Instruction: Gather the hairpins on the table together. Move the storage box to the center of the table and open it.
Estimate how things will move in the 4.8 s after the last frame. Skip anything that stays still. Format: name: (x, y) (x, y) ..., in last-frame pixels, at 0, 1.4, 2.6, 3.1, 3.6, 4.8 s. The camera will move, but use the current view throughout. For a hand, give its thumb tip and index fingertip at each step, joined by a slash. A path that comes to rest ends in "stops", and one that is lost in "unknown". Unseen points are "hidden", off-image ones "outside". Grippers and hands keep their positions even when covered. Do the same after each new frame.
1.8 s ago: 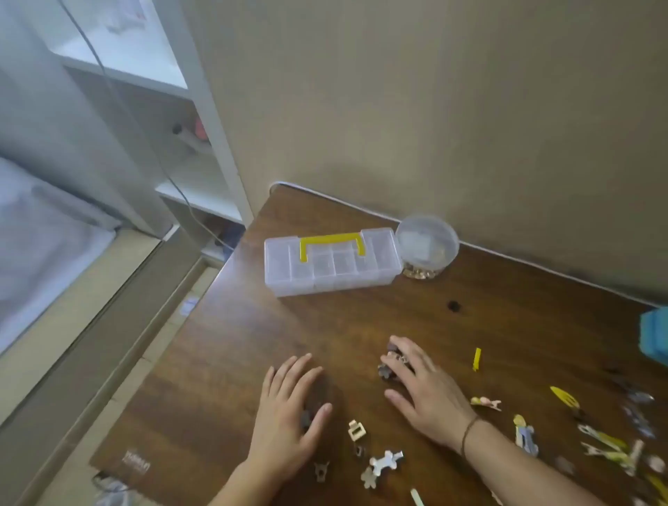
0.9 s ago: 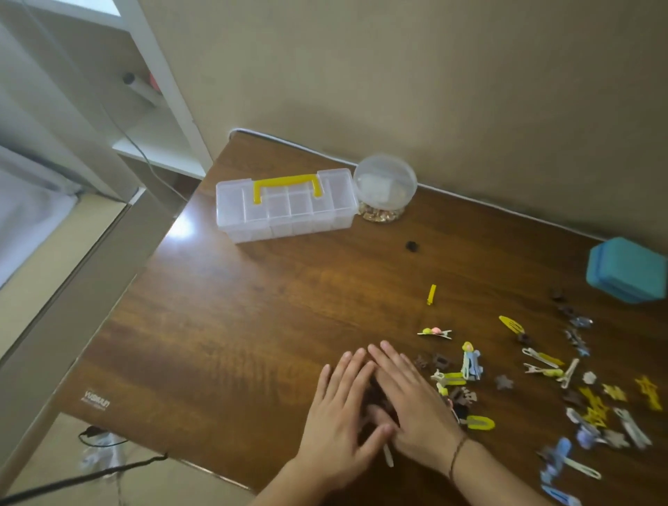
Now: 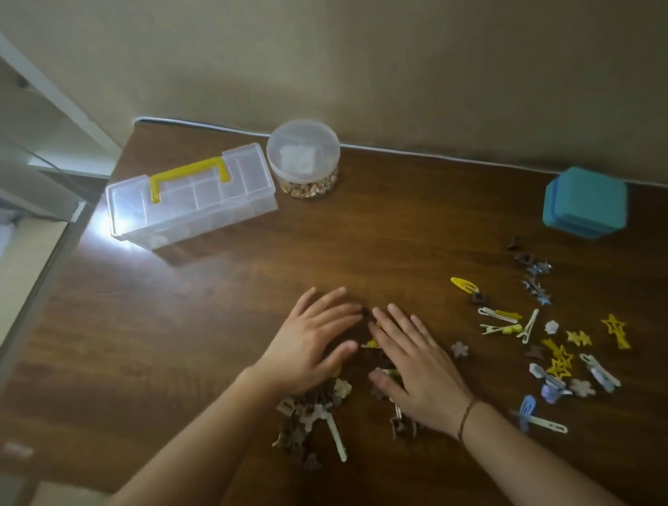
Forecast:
clear storage box with yellow handle: (193, 198) (193, 198) (193, 198) (193, 198) (193, 198) (210, 198)
pile of assorted hairpins: (428, 376) (502, 357) (382, 421) (382, 416) (383, 427) (381, 415)
left hand: (356, 337)/(364, 312) (562, 274)/(561, 235) (403, 384)/(413, 344) (357, 401)/(363, 344) (382, 402)/(381, 342) (110, 210)/(116, 202)
right hand: (366, 368)/(367, 318) (620, 356)/(634, 321) (443, 403)/(445, 360) (422, 385)/(424, 329) (382, 387)/(386, 332) (249, 199)/(252, 184)

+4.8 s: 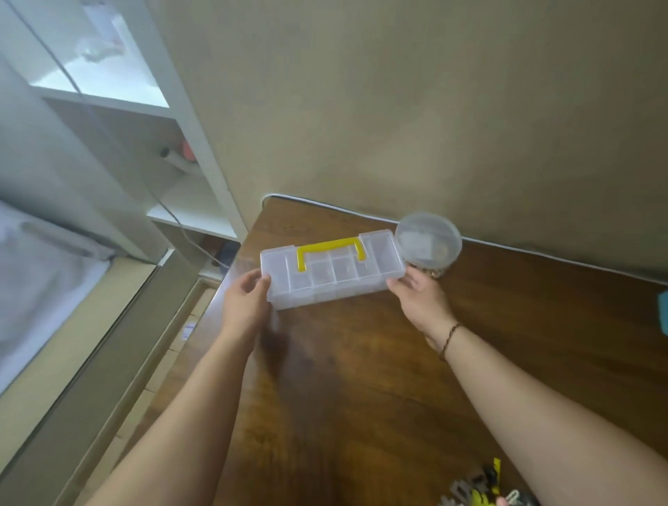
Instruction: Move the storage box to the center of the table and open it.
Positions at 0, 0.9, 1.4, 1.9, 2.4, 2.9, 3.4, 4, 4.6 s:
clear storage box with yellow handle: (333, 270) (503, 377) (505, 378) (514, 384) (521, 385) (529, 390) (539, 385) (525, 386) (543, 422)
left hand: (265, 276)/(264, 268) (483, 376)/(485, 357) (496, 425)/(462, 340) (499, 417)/(468, 342) (498, 415)/(473, 343) (489, 411)/(464, 341) (487, 416)/(471, 340) (475, 419)/(459, 345) (487, 468)/(441, 357)
right hand: (388, 280)/(387, 265) (653, 452)/(641, 437) (508, 432)/(510, 355) (499, 424)/(499, 351) (505, 422)/(497, 351) (510, 421)/(500, 355) (634, 351)/outside (608, 406)/(608, 370) outside

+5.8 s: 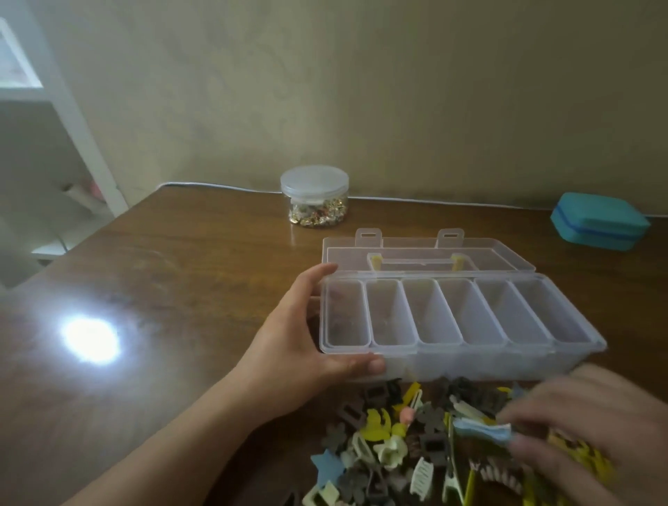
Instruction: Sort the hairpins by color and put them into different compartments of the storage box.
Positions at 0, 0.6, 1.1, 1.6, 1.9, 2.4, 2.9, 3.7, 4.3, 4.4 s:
light blue hair clip: (483, 430) (399, 389) (327, 354) (327, 354) (327, 354) (327, 354) (327, 354) hidden hidden hidden
yellow oval snap clip: (472, 485) (472, 485) (472, 485) (472, 505) (359, 305) (344, 345) stops
cream clip with yellow ornament: (451, 464) (451, 464) (451, 464) (451, 464) (451, 464) (451, 464) (418, 437) (344, 338) stops
cream and yellow long clip: hidden hidden hidden hidden (482, 442) (482, 442) (482, 442) (482, 442) (437, 351) (414, 310)
left hand: (387, 381)/(342, 258) (388, 378)/(350, 269) (378, 374)/(349, 269) (380, 375)/(348, 273) (392, 383)/(357, 276) (380, 388)/(349, 260) (378, 377)/(355, 265) (373, 364)/(359, 271) stops
right hand: (499, 425)/(477, 411) (332, 317)/(335, 316) (452, 503)/(441, 440) outside/(467, 475) (350, 320)/(366, 319) (434, 499)/(408, 442) (425, 450)/(422, 434) (475, 430)/(473, 425) (424, 373)/(424, 347) (401, 316)/(414, 269)

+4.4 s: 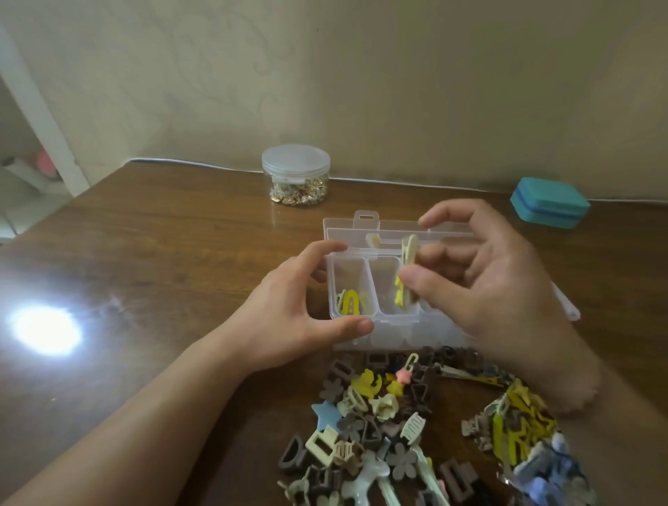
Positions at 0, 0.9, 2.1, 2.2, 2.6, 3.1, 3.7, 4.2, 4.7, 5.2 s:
cream and yellow long clip: (406, 271) (341, 297) stops
white alligator clip: (460, 373) (451, 373) (368, 257) (355, 271) hidden hidden hidden hidden hidden (358, 301)
cream clip with pink ornament: (429, 477) (429, 477) (429, 477) (429, 477) (429, 477) (429, 477) (429, 477) (429, 477) (429, 477) (438, 490)
left hand: (370, 326)/(352, 245) (370, 325)/(351, 243) (370, 326)/(351, 243) (371, 326)/(351, 242) (370, 325)/(351, 243) (346, 296)/(348, 243) (326, 255)/(321, 257) (353, 277)/(355, 301) (359, 279)/(351, 307) (307, 236)/(316, 243)
right hand: (397, 275)/(408, 234) (438, 356)/(426, 348) (366, 272)/(370, 245) (359, 281)/(361, 259) (412, 325)/(404, 325) (381, 354)/(379, 349) (394, 427)/(386, 427) (398, 414)/(385, 411) (436, 461)/(381, 469) outside/(369, 461)

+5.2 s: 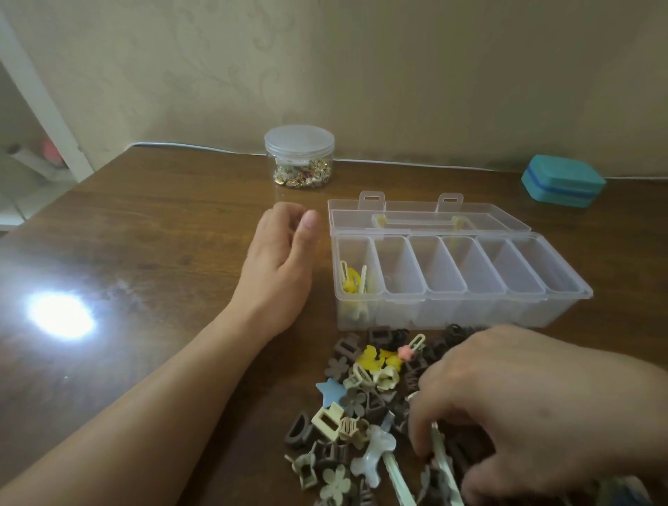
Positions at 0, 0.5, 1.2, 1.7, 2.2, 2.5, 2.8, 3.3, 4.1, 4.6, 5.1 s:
cream clip with pink ornament: (444, 464) (388, 317) (347, 284) stops
pale green long clip: (399, 481) (399, 481) (399, 481) (399, 481) (389, 492) (386, 240) (354, 277) (354, 277) hidden hidden hidden
gray-blue alligator clip: hidden hidden hidden hidden hidden (537, 442) (537, 442) (537, 442) (549, 451) (533, 445) (387, 232)
left hand: (310, 214)/(320, 223) (335, 241)/(337, 232) (336, 238)/(338, 230) (335, 238)/(339, 230) (339, 241)/(339, 230) (335, 239)/(338, 231) (340, 241)/(341, 229) (335, 240)/(339, 229) (356, 262)/(353, 228) (353, 262)/(351, 227) (329, 237)/(348, 228)
right hand: (433, 499)/(375, 436) (399, 344)/(399, 323) (417, 338)/(392, 352) (404, 498)/outside (380, 451)/(376, 457) (397, 262)/(390, 255) (392, 268)/(377, 260) (418, 344)/(384, 327) (577, 473)/(530, 446) (563, 472)/(544, 460) (395, 254)/(402, 254)

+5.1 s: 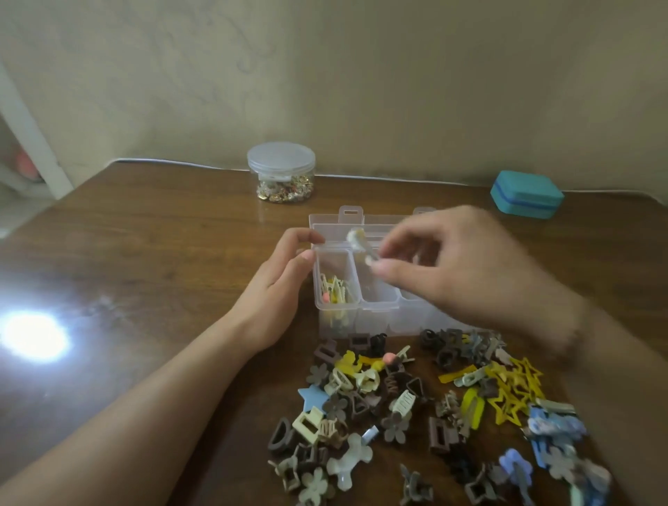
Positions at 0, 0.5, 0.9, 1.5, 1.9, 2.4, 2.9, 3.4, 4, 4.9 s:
gray-blue alligator clip: (362, 245) (339, 290) (339, 290) hidden hidden hidden hidden hidden hidden hidden
gray flower claw clip: (561, 462) (561, 462) (561, 462) (481, 367) (422, 365) (421, 368) stops
clip with pink and yellow beads: (389, 359) (389, 359) (389, 359) (389, 359) (389, 359) (395, 358) (406, 266) (334, 290) stops
thin yellow hair clip: (369, 361) (369, 361) (369, 361) (369, 361) (369, 361) (369, 361) (369, 361) (369, 361) (375, 331) (382, 285)
right hand: (368, 265)/(375, 265) (477, 297)/(475, 289) outside/(561, 468) (501, 383)/(486, 371) (422, 363)/(415, 359) (397, 354)/(384, 338) (413, 278)/(410, 264) (373, 307)/(361, 298) (366, 383)/(348, 373) (397, 263)/(378, 248)

